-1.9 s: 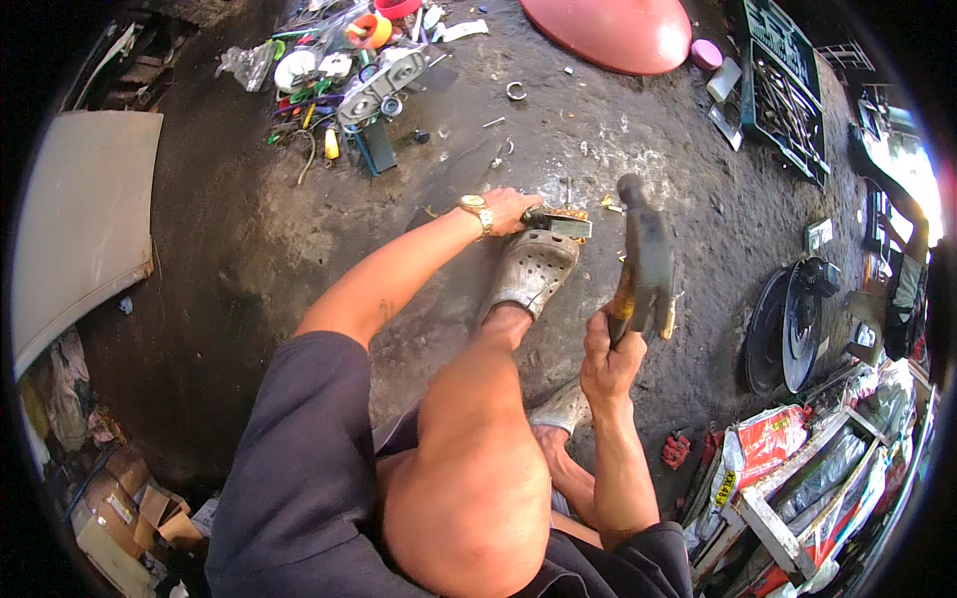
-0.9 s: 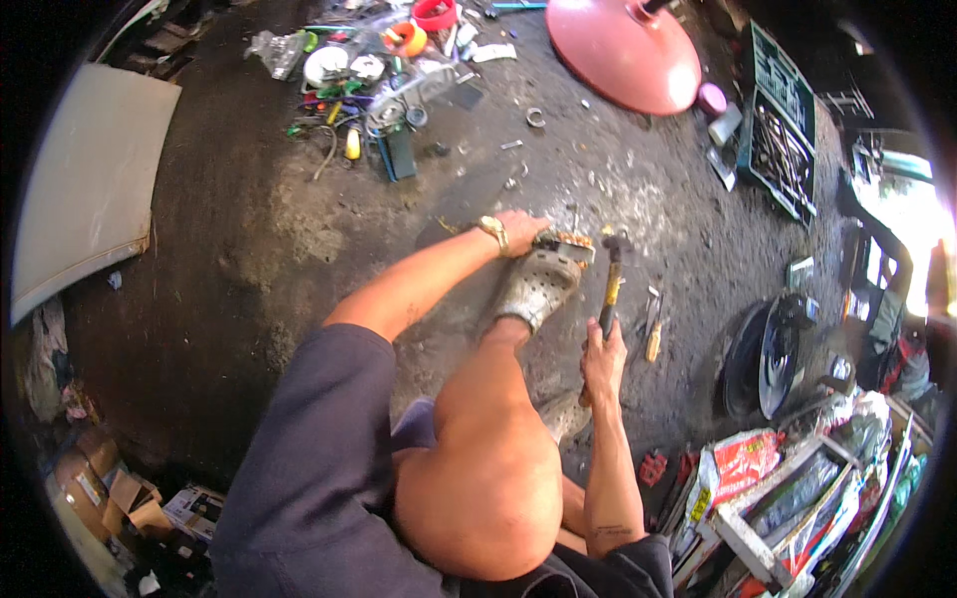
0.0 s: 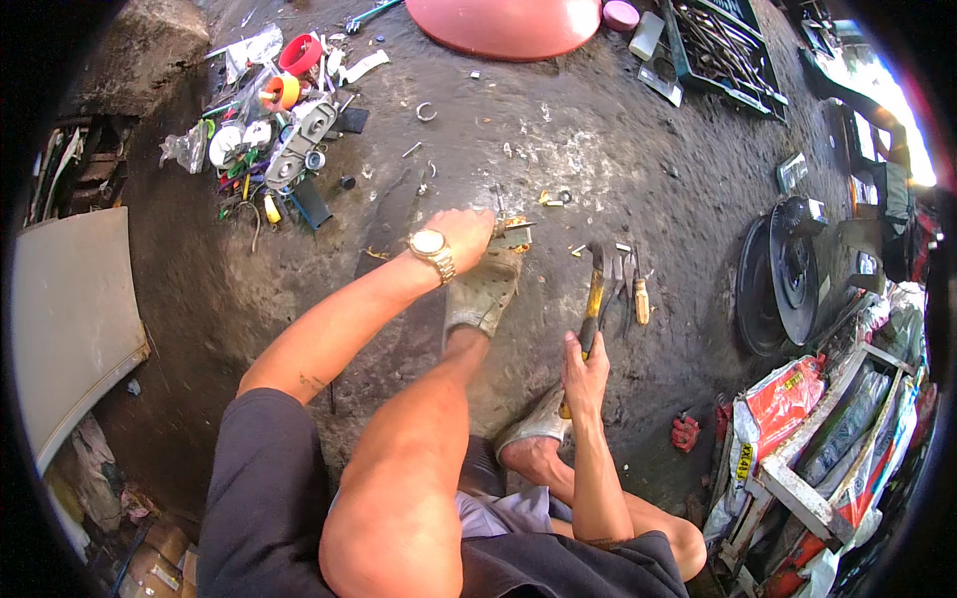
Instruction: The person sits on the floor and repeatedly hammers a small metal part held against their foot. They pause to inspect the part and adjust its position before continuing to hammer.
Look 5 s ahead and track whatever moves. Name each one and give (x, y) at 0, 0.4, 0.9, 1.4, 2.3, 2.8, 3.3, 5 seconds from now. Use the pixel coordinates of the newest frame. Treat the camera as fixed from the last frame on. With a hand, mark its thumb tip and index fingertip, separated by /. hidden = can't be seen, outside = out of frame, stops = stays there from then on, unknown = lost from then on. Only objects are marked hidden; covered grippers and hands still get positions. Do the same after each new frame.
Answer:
claw hammer with yellow and black handle: (594, 303) (546, 288) (554, 287) (603, 259) (636, 244) (695, 313) (621, 310) (554, 271)
knife with worn dark blade: (505, 229) (501, 227) (502, 224) (490, 227) (483, 227) (491, 224) (513, 228) (493, 231)
left hand: (474, 234)/(475, 223) (467, 239)/(470, 222) (466, 236)/(470, 221) (459, 246)/(460, 227) (452, 239)/(454, 227) (461, 240)/(461, 224) (487, 241)/(484, 219) (464, 250)/(468, 229)
right hand: (572, 335)/(575, 346) (547, 312)/(551, 313) (540, 322)/(545, 319) (580, 298)/(583, 304) (591, 287)/(594, 290) (616, 316)/(604, 303) (600, 338)/(605, 343) (533, 310)/(544, 319)

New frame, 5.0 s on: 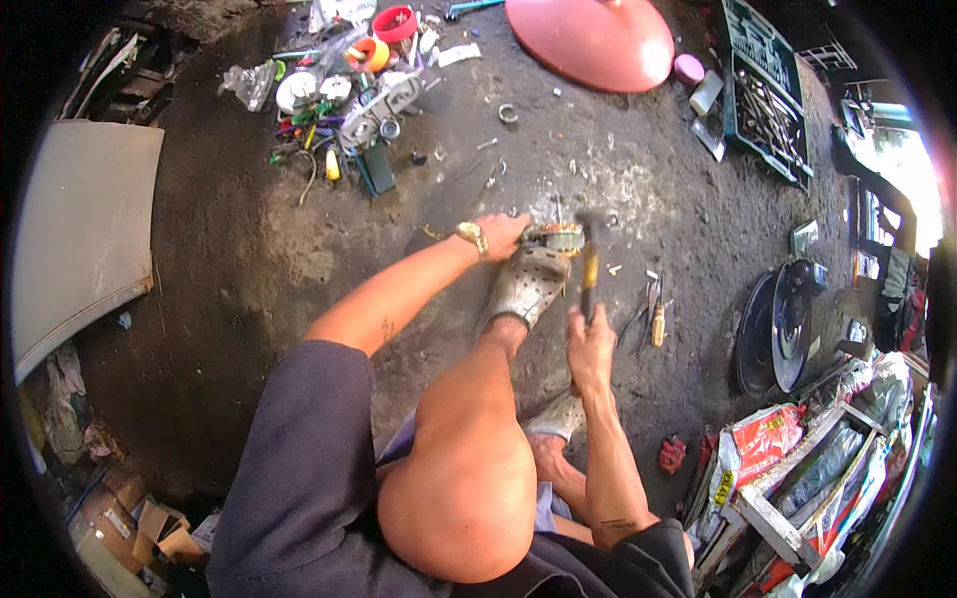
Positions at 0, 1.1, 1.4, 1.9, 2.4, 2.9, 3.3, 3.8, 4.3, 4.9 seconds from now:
claw hammer with yellow and black handle: (589, 281) (610, 349) (614, 344) (604, 339) (611, 352) stops
knife with worn dark blade: (544, 232) (541, 225) (551, 218) (541, 213) (544, 228) (525, 238) (527, 233) (525, 218) (535, 201) (577, 205)
left hand: (514, 243)/(521, 225) (511, 225)/(527, 214) (527, 203)/(540, 204) (509, 206)/(523, 200) (514, 233)/(525, 218) (500, 245)/(511, 230) (503, 240)/(521, 232) (507, 216)/(517, 206) (531, 225)/(522, 211) (575, 236)/(562, 223)
right hand: (578, 310)/(584, 319) (603, 361)/(607, 369) (607, 359)/(611, 371) (598, 340)/(622, 331) (555, 268)/(568, 251) (579, 274)/(582, 258) (569, 255)/(569, 252) (569, 257)/(572, 255) stops

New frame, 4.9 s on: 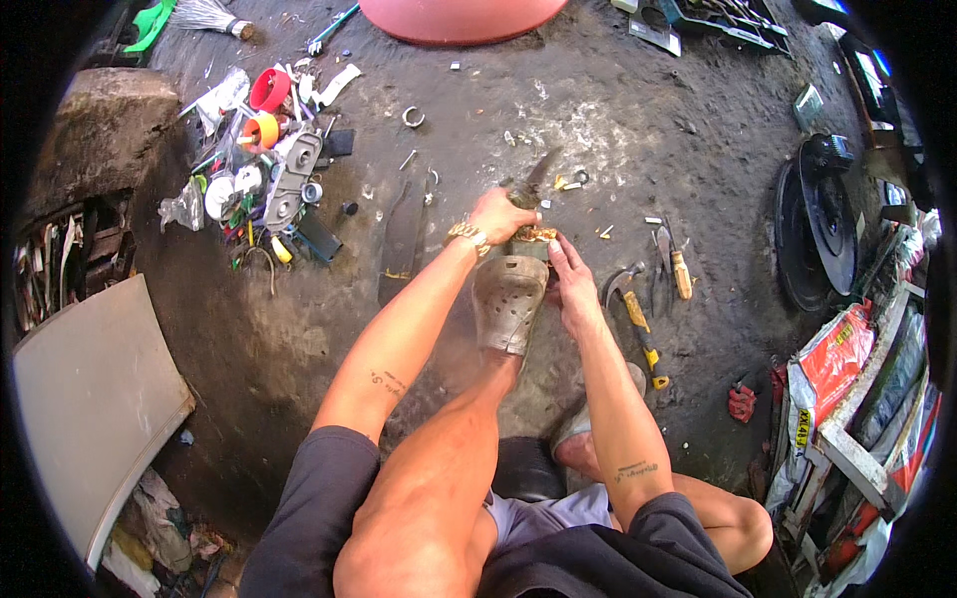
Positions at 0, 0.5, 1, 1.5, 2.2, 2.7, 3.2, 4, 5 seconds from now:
claw hammer with yellow and black handle: (639, 324) (639, 324) (627, 316) (627, 306) (583, 281) (622, 312) (622, 312) (609, 305) (594, 265)
knife with worn dark blade: (531, 182) (537, 184) (504, 211) (508, 244) (499, 239) (499, 244) (491, 226) (476, 239) (481, 236)
metal motor stator with copper windings: (534, 241) (532, 242) (524, 242) (524, 242) (524, 242) (525, 243) (522, 237) (501, 245) (501, 245)
left hand: (542, 219)/(525, 208) (534, 224)/(515, 209) (487, 230)/(480, 214) (469, 259)/(479, 238) (467, 253)/(477, 233) (469, 258)/(476, 234) (454, 235)/(481, 214) (444, 255)/(450, 232) (451, 250)/(464, 231)
right hand: (553, 244)/(554, 235) (563, 240)/(537, 240) (614, 283)/(619, 272) (613, 314)/(620, 309) (574, 292)/(588, 290) (526, 248)/(552, 254) (509, 255)/(544, 251) (587, 283)/(589, 268) (570, 291)/(569, 278)

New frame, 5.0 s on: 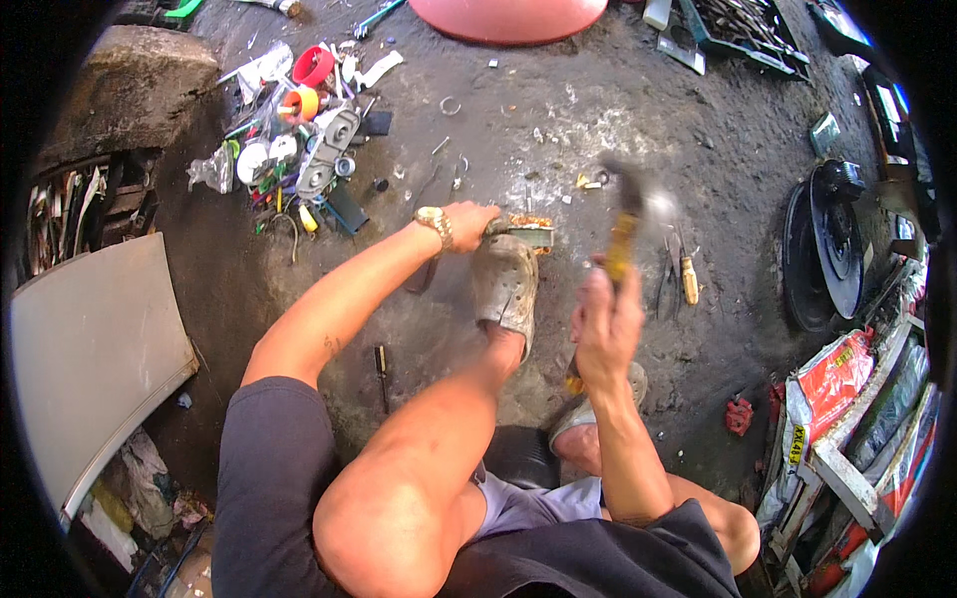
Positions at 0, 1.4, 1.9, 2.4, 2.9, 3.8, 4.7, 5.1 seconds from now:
claw hammer with yellow and black handle: (618, 257) (614, 299) stops
knife with worn dark blade: (511, 226) (508, 225) (506, 221) (509, 222) (505, 225) (509, 201) (513, 185) (500, 182)
left hand: (481, 235)/(496, 219) (478, 232)/(495, 216) (471, 228)/(490, 210) (472, 227)/(483, 212) (464, 236)/(478, 214) (479, 181)/(489, 175) (526, 218)/(517, 209) (516, 220)/(509, 216)
right hand: (593, 278)/(593, 268) (532, 233)/(541, 243) (525, 231)/(546, 243) (529, 234)/(551, 246) (535, 233)/(555, 246) (530, 233)/(544, 240) (564, 252)/(559, 215) (564, 249)/(549, 216)

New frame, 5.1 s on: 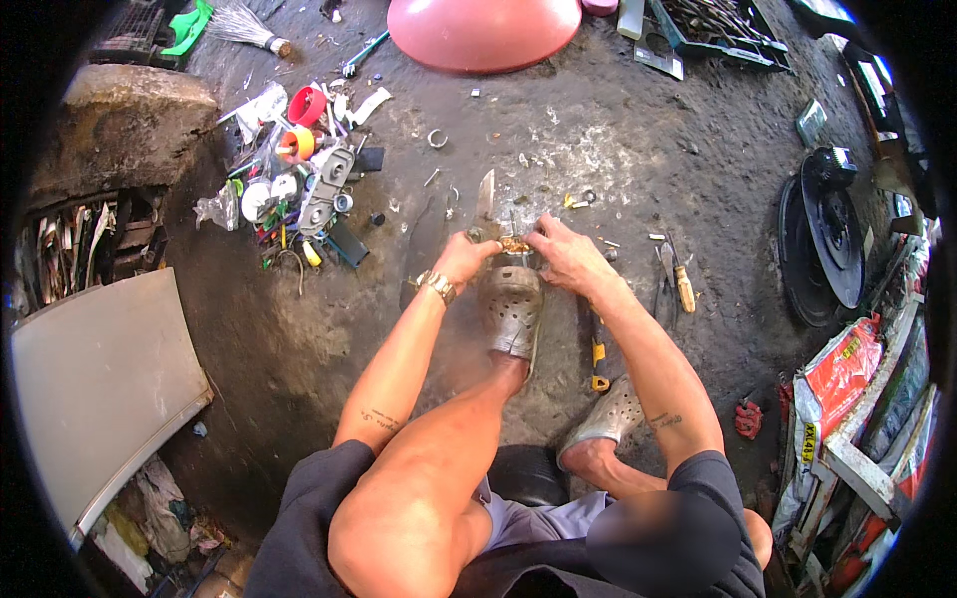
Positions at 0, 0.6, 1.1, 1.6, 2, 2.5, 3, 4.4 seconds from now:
claw hammer with yellow and black handle: (597, 321) (595, 314) (602, 337) (621, 436) (620, 403) (604, 354) (560, 311) (548, 301)
knife with worn dark blade: (484, 209) (488, 245) (483, 241) (470, 268) (482, 253) (496, 241) stops
left hand: (502, 245)/(496, 242) (477, 268)/(460, 246) (478, 260)/(483, 272) (449, 272)/(471, 290) (477, 274)/(468, 269) (483, 254)/(472, 237) (487, 254)/(479, 235) (496, 258)/(488, 236)
right hand: (551, 270)/(533, 238) (596, 330)/(616, 317) (597, 354)/(601, 347) (595, 428)/(601, 425) (595, 418)/(601, 414) (583, 397)/(586, 396) (553, 358)/(562, 353) (567, 339)/(567, 359)

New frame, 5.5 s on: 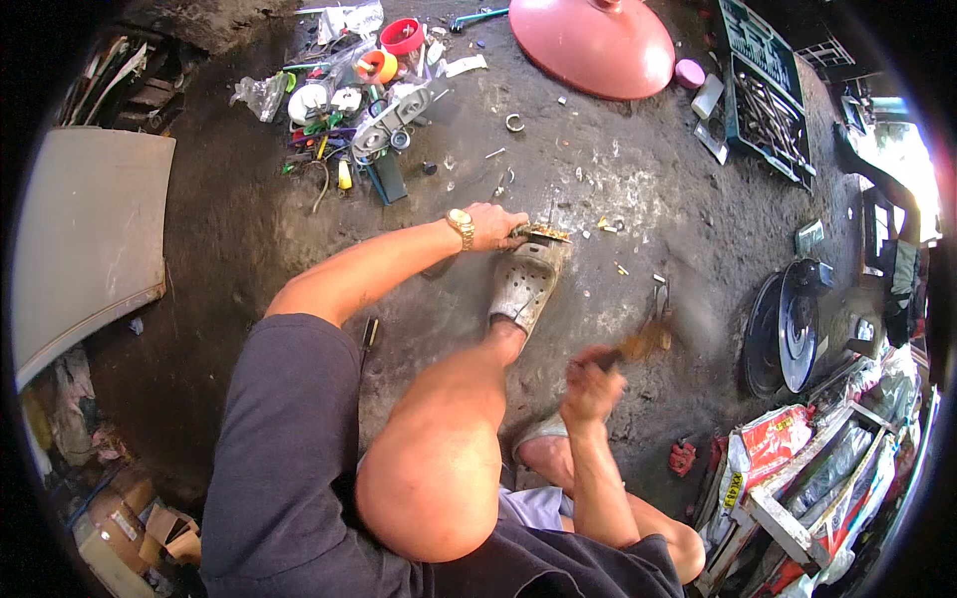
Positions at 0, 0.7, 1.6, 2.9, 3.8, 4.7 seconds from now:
claw hammer with yellow and black handle: (636, 344) (653, 306) (599, 314) (588, 298) (585, 296) (616, 325)
right hand: (593, 361)/(582, 358) (594, 345)/(577, 350) (578, 336)/(571, 349) (577, 340)/(579, 355) (581, 335)/(579, 354) (607, 356)/(620, 360)

